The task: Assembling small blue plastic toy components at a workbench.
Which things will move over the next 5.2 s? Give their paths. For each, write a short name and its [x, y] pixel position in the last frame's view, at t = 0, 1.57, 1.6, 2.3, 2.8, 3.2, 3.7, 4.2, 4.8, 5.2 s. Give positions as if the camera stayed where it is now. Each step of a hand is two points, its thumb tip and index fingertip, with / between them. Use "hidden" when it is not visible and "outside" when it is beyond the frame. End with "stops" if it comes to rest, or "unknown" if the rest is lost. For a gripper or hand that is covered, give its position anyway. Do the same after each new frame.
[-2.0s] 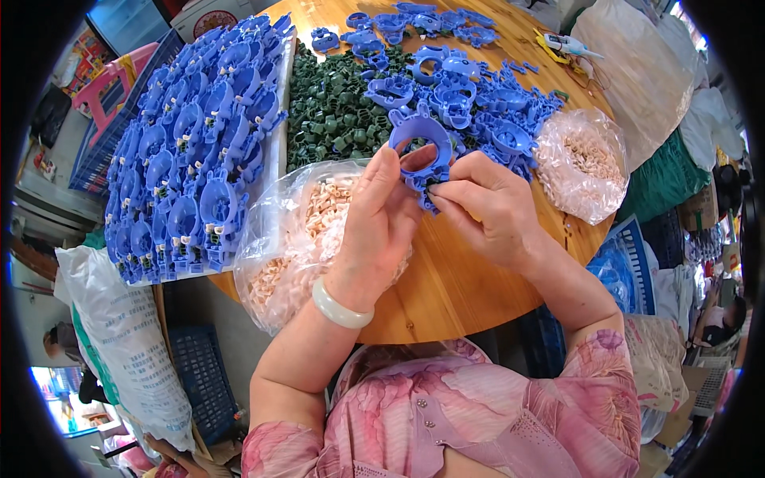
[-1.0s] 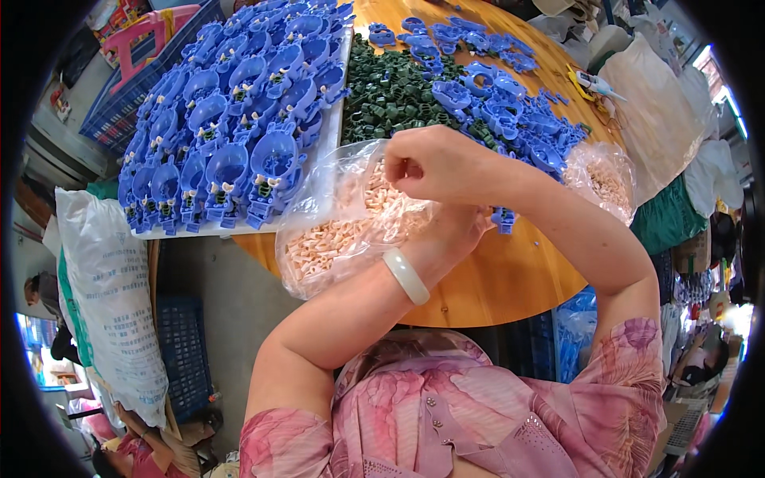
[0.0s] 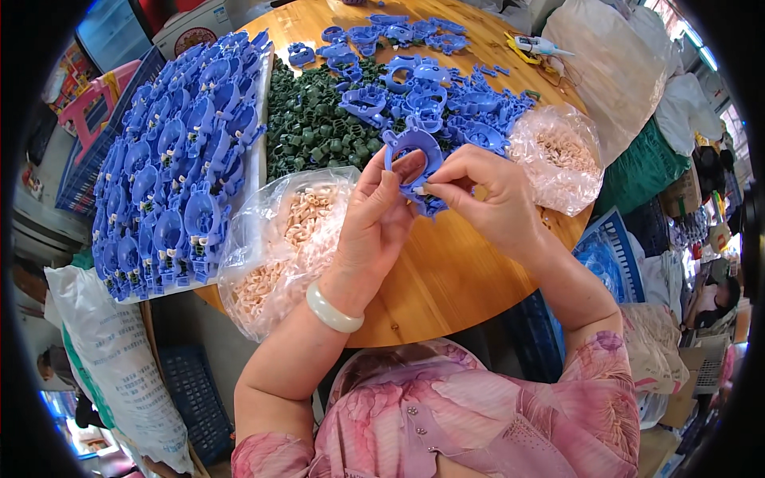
blue ring-shaped toy shell: [416, 167] [415, 167] [416, 167] [412, 164] [411, 167] [415, 166] [425, 183] [418, 183] [420, 187] [423, 181]
small peach plastic peg: [422, 190] [415, 197] [415, 197] [407, 189] [410, 194] [413, 197] [414, 206] [406, 208] [407, 211] [419, 206]
small peach plastic peg: hidden hidden hidden hidden hidden hidden hidden hidden [554, 140] [508, 164]
left hand: [385, 166]/[402, 141] [402, 186]/[397, 134] [402, 187]/[397, 134] [393, 174]/[398, 137] [378, 163]/[401, 143] [379, 162]/[408, 145] [369, 165]/[425, 157] [370, 166]/[421, 162] [371, 167]/[424, 164] [385, 170]/[420, 159]
right hand: [434, 188]/[437, 184] [427, 198]/[432, 195] [427, 199]/[433, 196] [420, 194]/[425, 190] [420, 194]/[423, 189] [430, 196]/[432, 191] [558, 150]/[557, 147] [545, 159]/[543, 155] [558, 138]/[551, 135] [518, 157]/[510, 157]

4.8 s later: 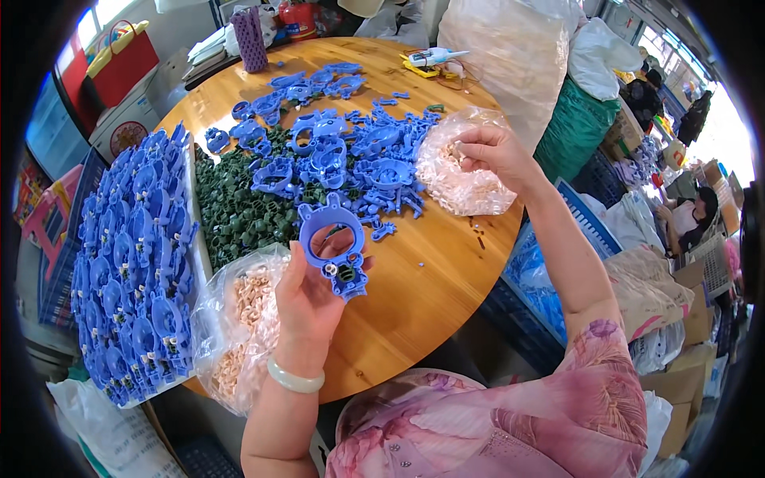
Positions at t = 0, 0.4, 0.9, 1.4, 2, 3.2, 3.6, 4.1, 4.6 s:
blue ring-shaped toy shell: [335, 245] [336, 239] [332, 238] [332, 240] [337, 241] [370, 250] [373, 234] [361, 240] [362, 243]
small peach plastic peg: [330, 270] [340, 262] [345, 261] [346, 267] [346, 265] [363, 265] hidden hidden hidden
small peach plastic peg: [460, 148] [411, 194] [355, 242] [355, 245] [361, 250] [386, 261] hidden hidden hidden
left hand: [286, 242]/[334, 222] [297, 241]/[331, 218] [304, 249]/[317, 216] [312, 260]/[313, 208] [307, 247]/[321, 212] [332, 239]/[334, 217] [382, 277]/[381, 238] [329, 240]/[341, 219] [331, 242]/[344, 217]
right hand: [463, 145]/[456, 144] [418, 183]/[412, 186] [366, 243]/[369, 239] [361, 249]/[367, 246] [366, 250]/[374, 244] [359, 212]/[361, 210] [370, 204]/[373, 205] [370, 220]/[370, 218] [367, 220]/[373, 222]

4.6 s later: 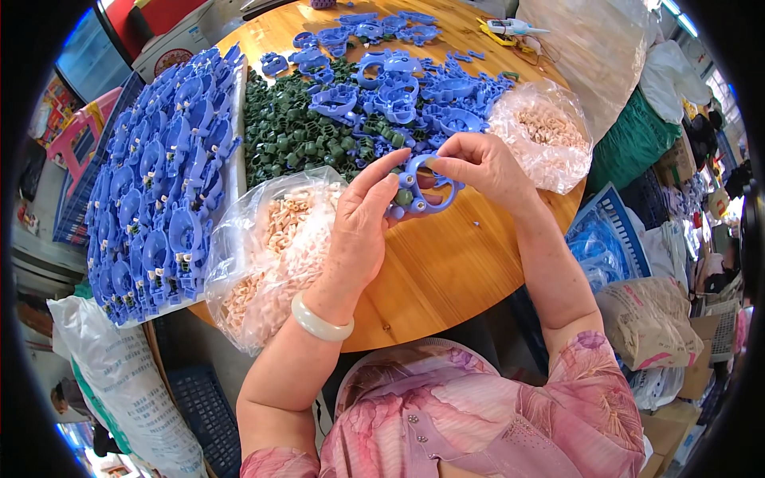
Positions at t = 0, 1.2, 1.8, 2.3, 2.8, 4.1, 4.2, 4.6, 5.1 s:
blue ring-shaped toy shell: [423, 185] [406, 179] [428, 193] [436, 207] [433, 210] [419, 196] [419, 195] [416, 192] [420, 188]
small blue plastic toy limb: hidden [443, 173] [456, 165] [433, 187] [429, 195] [415, 175] [415, 175] [410, 172] [412, 169]
small blue plastic toy limb: hidden hidden hidden hidden hidden [478, 164] [478, 164] [481, 161] [454, 194]
left hand: [392, 174]/[409, 153] [371, 169]/[385, 151] [393, 177]/[407, 159] [405, 184]/[418, 163] [408, 186]/[420, 171] [389, 179]/[399, 161] [388, 177]/[399, 159] [384, 176]/[395, 160] [388, 173]/[393, 154]
right hand: [432, 162]/[437, 167] [441, 190]/[433, 174] [469, 164]/[458, 156] [446, 177]/[439, 178] [440, 181]/[431, 187] [477, 145]/[467, 136] [480, 160]/[476, 151] [484, 174]/[476, 155] [456, 199]/[452, 183]

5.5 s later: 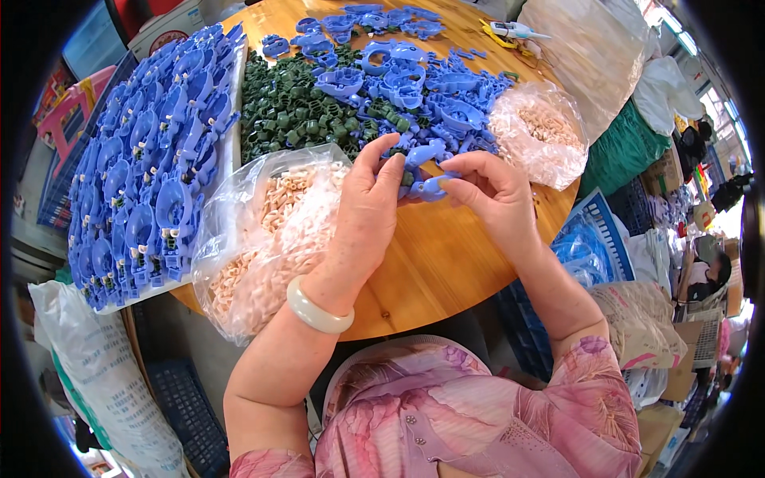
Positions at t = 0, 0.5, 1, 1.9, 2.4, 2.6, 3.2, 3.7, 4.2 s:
blue ring-shaped toy shell: [422, 173] [425, 176] [425, 182] [425, 185] [428, 187] [430, 183] [441, 179] [455, 172] [248, 72]
small blue plastic toy limb: [420, 155] [422, 157] [423, 165] [425, 170] [428, 171] [426, 165] [430, 171] hidden hidden
small blue plastic toy limb: [436, 184] [437, 185] [432, 192] [434, 198] [437, 202] [434, 198] [448, 190] hidden hidden
left hand: [397, 155]/[402, 138] [397, 155]/[404, 142] [402, 161]/[407, 148] [406, 167]/[406, 152] [405, 168]/[406, 150] [406, 162]/[410, 145] [410, 152]/[424, 151] [430, 195]/[427, 166] [228, 98]/[216, 76]
right hand: [447, 184]/[445, 169] [445, 196]/[447, 181] [443, 202]/[437, 186] [446, 208]/[440, 192] [448, 209]/[448, 189] [478, 165]/[480, 151] [464, 188]/[463, 158] [476, 178]/[480, 141] [488, 184]/[483, 158]

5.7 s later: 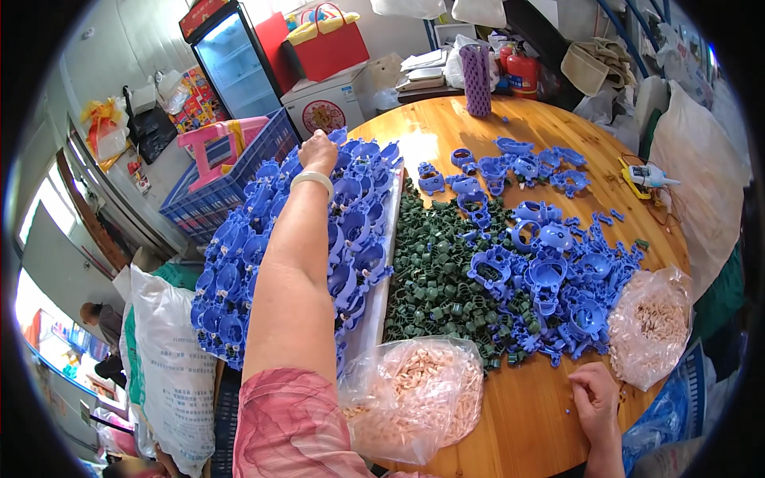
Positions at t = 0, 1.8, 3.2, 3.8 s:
blue ring-shaped toy shell: [546, 280] [564, 340] [491, 340] [499, 355]
small dark green plastic insert: hidden hidden [517, 357] [534, 383]
left hand: [334, 144]/[322, 140] [549, 340]/[551, 333] [471, 352]/[494, 336] [472, 366]/[501, 355]
right hand: [578, 384]/[574, 380] [588, 372]/[603, 341] [528, 366]/[525, 353] [543, 383]/[547, 373]

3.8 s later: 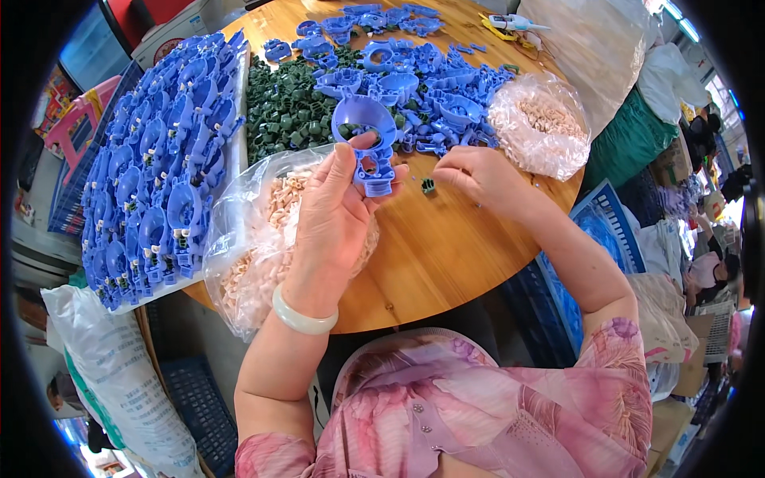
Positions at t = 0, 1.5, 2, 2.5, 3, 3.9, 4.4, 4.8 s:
blue ring-shaped toy shell: [367, 140] [398, 148] [402, 150] [407, 151] [405, 151] [430, 186] [439, 208] [436, 192]
small dark green plastic insert: [428, 186] [422, 168] [420, 181] [423, 181] [415, 188] hidden hidden hidden
left hand: [336, 146]/[371, 142] [392, 173]/[398, 141] [398, 177]/[401, 143] [406, 185]/[407, 145] [395, 173]/[404, 147] [409, 171]/[415, 161] [417, 170]/[423, 160] [427, 172]/[432, 175]
right hand: [438, 182]/[438, 175] [428, 185]/[437, 174] [430, 198]/[435, 187] [431, 194]/[439, 189] [427, 204]/[425, 184] [362, 200]/[360, 190] [299, 214]/[301, 206] [295, 197]/[289, 191]

